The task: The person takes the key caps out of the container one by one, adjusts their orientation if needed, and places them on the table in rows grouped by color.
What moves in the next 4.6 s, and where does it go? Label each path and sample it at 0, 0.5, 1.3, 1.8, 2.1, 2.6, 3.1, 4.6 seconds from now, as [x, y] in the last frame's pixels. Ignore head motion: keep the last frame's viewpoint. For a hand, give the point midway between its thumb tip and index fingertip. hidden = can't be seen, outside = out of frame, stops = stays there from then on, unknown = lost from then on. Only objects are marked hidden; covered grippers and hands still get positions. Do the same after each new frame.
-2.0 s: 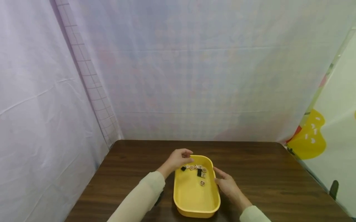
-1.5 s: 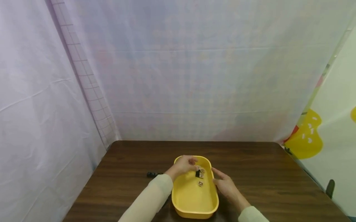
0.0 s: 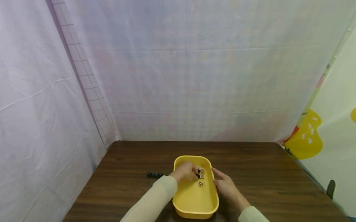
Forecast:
black keycap: [198, 176] [199, 171] [192, 165] [187, 161] [178, 159] [160, 159] [143, 163] [144, 173]
left hand: [202, 175] [203, 171] [202, 166] [194, 160] [184, 158] [167, 158] [150, 163] [151, 172]

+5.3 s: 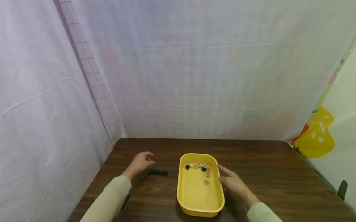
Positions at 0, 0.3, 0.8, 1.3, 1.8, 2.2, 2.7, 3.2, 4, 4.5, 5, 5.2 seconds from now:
black keycap: [187, 166] [187, 166] [187, 166] [188, 167] [188, 168] [188, 169] [189, 170] [190, 167] [192, 156] [190, 154] [183, 153] [175, 152]
left hand: [160, 158] [173, 151] [189, 155] [195, 162] [192, 167] [193, 168] [193, 170] [194, 166] [198, 156] [197, 154] [190, 152] [183, 152]

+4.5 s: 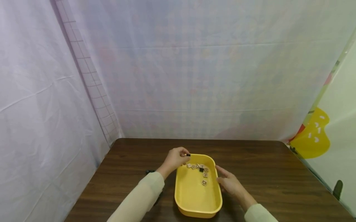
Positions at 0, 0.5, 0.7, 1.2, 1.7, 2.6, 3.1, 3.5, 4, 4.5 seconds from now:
black keycap: [188, 155] [180, 154] [172, 153] [150, 155] [142, 165] [143, 171] stops
left hand: [195, 154] [187, 153] [180, 152] [158, 155] [148, 163] [150, 169] [152, 162] [174, 147] [205, 143] [211, 162]

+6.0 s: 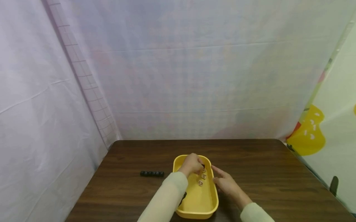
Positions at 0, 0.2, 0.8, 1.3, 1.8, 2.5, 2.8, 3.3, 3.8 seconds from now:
black keycap: [203, 166] [203, 163] [201, 159] [195, 155] [180, 150] [153, 152] [143, 157] [138, 167] [138, 172]
left hand: [206, 167] [207, 164] [205, 159] [201, 153] [186, 149] [159, 151] [149, 157] [144, 166] [144, 171]

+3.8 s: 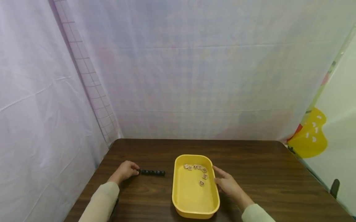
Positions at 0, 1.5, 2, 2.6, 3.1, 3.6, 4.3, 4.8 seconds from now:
pale pink patterned keycap: [201, 183] [201, 183] [201, 183] [201, 183] [202, 178] [191, 165] [164, 172] [161, 183]
left hand: [145, 170] [185, 145] [204, 169] [207, 180] [207, 177] [197, 164] [171, 172] [168, 183]

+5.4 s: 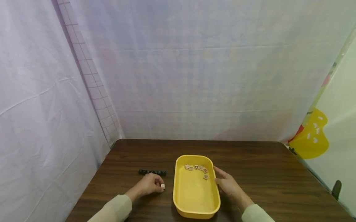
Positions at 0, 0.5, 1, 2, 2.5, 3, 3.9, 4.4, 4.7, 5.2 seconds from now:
pale pink patterned keycap: [206, 177] [206, 177] [206, 177] [206, 177] [206, 177] [205, 179] [207, 166] [205, 160] [201, 156] [185, 153]
left hand: [169, 186] [169, 184] [177, 166] [214, 157] [211, 172] [212, 176] [213, 166] [212, 159] [208, 154] [192, 150]

